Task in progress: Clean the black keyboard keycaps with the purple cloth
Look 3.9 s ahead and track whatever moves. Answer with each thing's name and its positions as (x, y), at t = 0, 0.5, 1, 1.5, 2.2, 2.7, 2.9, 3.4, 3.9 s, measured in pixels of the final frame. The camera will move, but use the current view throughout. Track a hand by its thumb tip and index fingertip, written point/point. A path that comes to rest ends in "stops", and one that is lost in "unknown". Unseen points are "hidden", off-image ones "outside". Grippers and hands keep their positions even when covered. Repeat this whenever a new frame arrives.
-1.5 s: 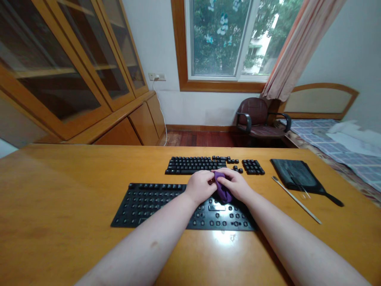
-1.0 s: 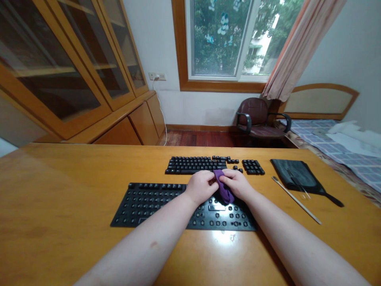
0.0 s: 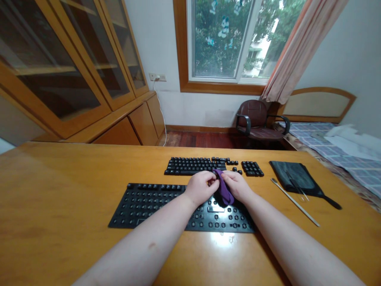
black keycap: (215, 177) (215, 177) hidden hidden (218, 173) (218, 174) (218, 172) (220, 174) (215, 194)
left hand: (217, 181)/(215, 186) (216, 181)/(216, 185) (215, 181)/(214, 185) (215, 181)/(216, 184) (217, 178)/(219, 177) (216, 177)/(218, 176) (216, 177)/(217, 176) (213, 177)/(218, 176) (207, 174)/(214, 173)
right hand: (220, 174)/(219, 184) (220, 174)/(219, 183) (218, 177)/(213, 178) (217, 176)/(212, 178) (224, 171)/(220, 177) (225, 172)/(224, 178) (223, 173)/(222, 174) (220, 177)/(222, 175) (217, 199)/(216, 197)

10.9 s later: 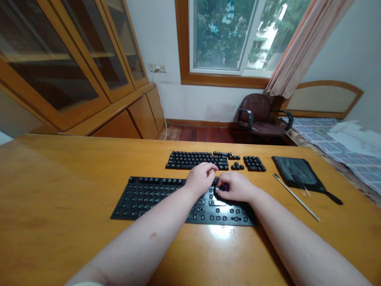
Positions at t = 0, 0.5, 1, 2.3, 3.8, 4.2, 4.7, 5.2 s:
purple cloth: (226, 187) (238, 185) (229, 183) hidden (249, 165) hidden hidden hidden
black keycap: (217, 188) (226, 172) (218, 184) (216, 189) stops
right hand: (219, 191)/(219, 190) (226, 171)/(224, 172) (220, 187)/(219, 185) (217, 192)/(218, 191) (247, 162)/(240, 163) (233, 151)/(233, 150) (230, 153)/(229, 153) (230, 154)/(229, 152)

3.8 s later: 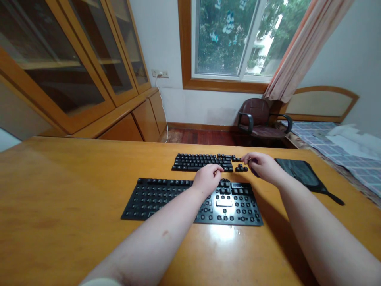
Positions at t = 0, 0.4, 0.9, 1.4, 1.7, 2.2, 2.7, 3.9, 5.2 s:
purple cloth: (253, 166) hidden hidden hidden (237, 150) (238, 176) (232, 175) (227, 172) (227, 174)
black keycap: hidden hidden (233, 157) (232, 156) (227, 150) (227, 171) (218, 168) (225, 168) (225, 169)
left hand: (218, 172)/(224, 172) (218, 172)/(224, 172) (218, 172)/(224, 172) (218, 172)/(224, 172) (220, 172)/(225, 168) (225, 175)/(229, 170) (223, 170)/(224, 166) stops
right hand: (251, 163)/(245, 165) (237, 153)/(237, 152) (234, 156)/(232, 155) (233, 156)/(232, 154) (228, 154)/(227, 151) (226, 171)/(227, 170) (234, 173)/(234, 167) (229, 172)/(227, 163) (228, 170)/(224, 167)

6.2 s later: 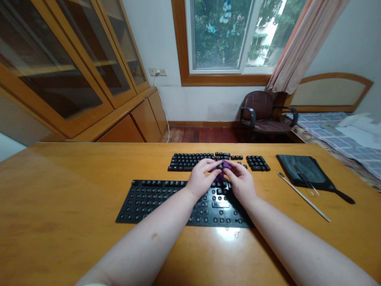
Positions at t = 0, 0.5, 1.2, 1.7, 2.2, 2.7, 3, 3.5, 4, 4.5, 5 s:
left hand: (219, 170)/(223, 162) (219, 171)/(219, 166) (221, 173)/(218, 169) (221, 173)/(219, 168) (219, 170)/(222, 164) (218, 171)/(221, 165) (217, 170)/(221, 164) (221, 171)/(224, 165) (223, 173)/(228, 167) (224, 175)/(226, 166) (220, 170)/(227, 163)

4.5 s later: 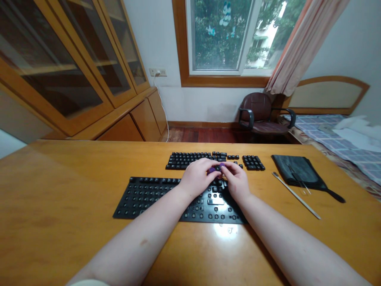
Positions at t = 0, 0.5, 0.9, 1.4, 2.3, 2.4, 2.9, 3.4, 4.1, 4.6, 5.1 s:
purple cloth: (217, 169) (219, 171) (219, 171) (218, 171) (218, 170) (218, 170) (217, 170) (217, 171) (216, 170) (216, 171) (211, 176)
black keycap: (218, 168) (218, 167) (217, 166) (212, 169) hidden hidden hidden (211, 189) (210, 188) hidden hidden
left hand: (219, 173)/(221, 165) (215, 169)/(222, 161) (215, 168)/(222, 160) (211, 172)/(219, 167) (208, 189)/(214, 189) (208, 188)/(214, 188) (209, 189)/(214, 190) (213, 189)/(216, 187) (210, 190)/(212, 179) (213, 212)/(216, 179) (210, 208)/(211, 183)
right hand: (221, 167)/(220, 165) (221, 167)/(219, 165) (220, 168)/(219, 165) (224, 165)/(223, 163) (224, 165)/(222, 163) (224, 165)/(222, 163) (224, 165)/(222, 163) (223, 166)/(221, 163) (222, 167)/(220, 164) (222, 166)/(220, 164) (215, 175)/(214, 175)

